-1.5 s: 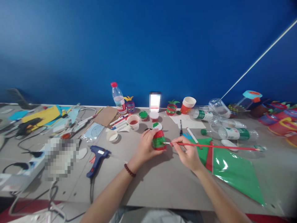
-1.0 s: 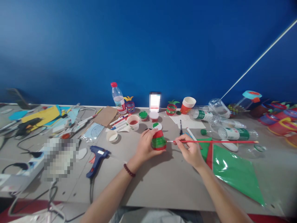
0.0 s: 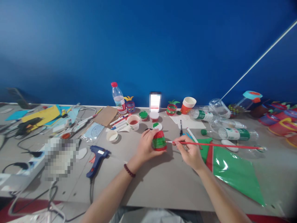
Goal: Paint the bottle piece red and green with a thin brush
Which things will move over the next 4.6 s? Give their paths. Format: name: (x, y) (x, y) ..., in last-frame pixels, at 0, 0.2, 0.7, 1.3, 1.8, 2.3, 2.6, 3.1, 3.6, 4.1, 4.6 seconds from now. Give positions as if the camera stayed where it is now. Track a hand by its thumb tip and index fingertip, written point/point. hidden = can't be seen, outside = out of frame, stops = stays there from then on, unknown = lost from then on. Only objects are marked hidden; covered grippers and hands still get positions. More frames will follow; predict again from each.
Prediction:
long thin red paintbrush: (213, 146) (215, 145) (207, 147) (213, 145) (218, 130) (173, 106) (171, 109) (168, 110) stops
right hand: (177, 141)/(175, 144) (179, 140)/(178, 143) (174, 143)/(172, 145) (178, 140)/(177, 143) (179, 126)/(178, 128) (159, 116)/(160, 119) (157, 119)/(157, 121) stops

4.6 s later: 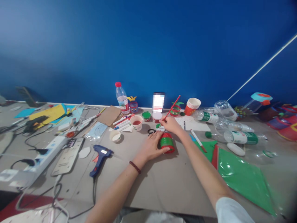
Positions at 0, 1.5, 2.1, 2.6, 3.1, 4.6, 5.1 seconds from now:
red and green painted bottle piece: (167, 143) (168, 134) (163, 126) stops
long thin red paintbrush: (171, 110) (201, 101) (217, 114) (214, 118) (210, 119) (213, 117) (215, 117)
left hand: (171, 149)/(165, 133) (176, 143)/(168, 126) (170, 135)/(164, 117) (168, 134)/(162, 116) (167, 134)/(162, 117) (169, 135)/(163, 119) (168, 132)/(162, 117)
right hand: (160, 121)/(160, 123) (177, 105)/(179, 109) (179, 120)/(180, 120) (176, 125)/(175, 127) (174, 126)/(173, 128) (176, 125)/(177, 128) (177, 126)/(176, 129)

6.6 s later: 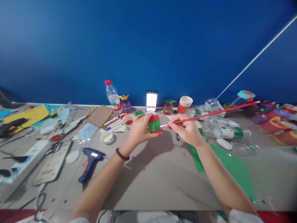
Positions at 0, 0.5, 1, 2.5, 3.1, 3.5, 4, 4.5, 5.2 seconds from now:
long thin red paintbrush: (207, 115) (208, 113) (206, 117) (218, 118) (215, 119) (212, 118) (220, 114) (213, 116) (216, 117)
right hand: (170, 124)/(170, 126) (170, 124)/(171, 127) (169, 124)/(168, 127) (172, 125)/(171, 128) (171, 125)/(171, 128) (171, 126)/(170, 130) (175, 121)/(175, 124) (172, 124)/(171, 127) (173, 123)/(172, 126)

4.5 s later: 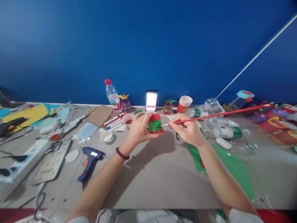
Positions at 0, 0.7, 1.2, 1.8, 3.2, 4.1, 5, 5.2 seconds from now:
red and green painted bottle piece: (155, 124) (156, 125) (156, 126) (157, 124) (171, 136) (154, 123) (156, 126) (157, 127)
long thin red paintbrush: (213, 116) (215, 116) (215, 119) (225, 114) (205, 127) (217, 131) (205, 129) (208, 128)
left hand: (162, 134)/(155, 115) (162, 135)/(157, 117) (162, 135)/(157, 117) (163, 133)/(156, 114) (163, 141)/(175, 122) (160, 133)/(156, 111) (163, 135)/(160, 117) (164, 136)/(161, 118)
right hand: (171, 123)/(171, 127) (172, 123)/(171, 125) (171, 123)/(170, 126) (179, 116)/(178, 118) (173, 120)/(165, 125) (182, 116)/(178, 115) (170, 121)/(169, 122) (172, 121)/(170, 122)

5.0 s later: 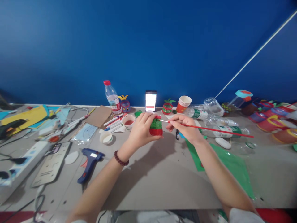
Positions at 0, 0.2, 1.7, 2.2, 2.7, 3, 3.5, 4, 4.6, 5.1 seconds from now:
red and green painted bottle piece: (156, 126) (157, 127) (158, 127) (158, 126) (168, 139) (166, 140) stops
long thin red paintbrush: (204, 128) (207, 128) (212, 120) (213, 115) (192, 112) (177, 107) (170, 110) (167, 108) stops
left hand: (162, 135)/(160, 117) (163, 136)/(160, 118) (167, 138)/(159, 117) (166, 138)/(158, 117) (173, 143)/(163, 132) (170, 144)/(160, 131) stops
right hand: (170, 121)/(168, 122) (171, 121)/(170, 122) (174, 119)/(174, 122) (178, 116)/(178, 119) (168, 114)/(167, 114) (159, 115)/(158, 117) (157, 117)/(156, 120) stops

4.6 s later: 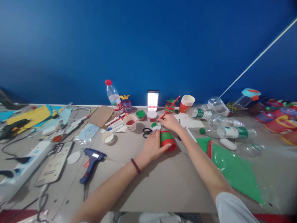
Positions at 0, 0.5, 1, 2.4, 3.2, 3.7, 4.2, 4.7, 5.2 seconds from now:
long thin red paintbrush: (169, 108) (170, 110) (186, 106) (207, 126) (212, 125) (210, 129) (212, 126) (209, 128) (216, 127)
right hand: (158, 119)/(157, 123) (158, 118)/(157, 121) (166, 112)/(165, 115) (176, 129)/(175, 132) (180, 127)/(180, 130) (177, 130)/(176, 132) (181, 127)/(181, 130) (177, 129)/(176, 132) (183, 127)/(182, 130)

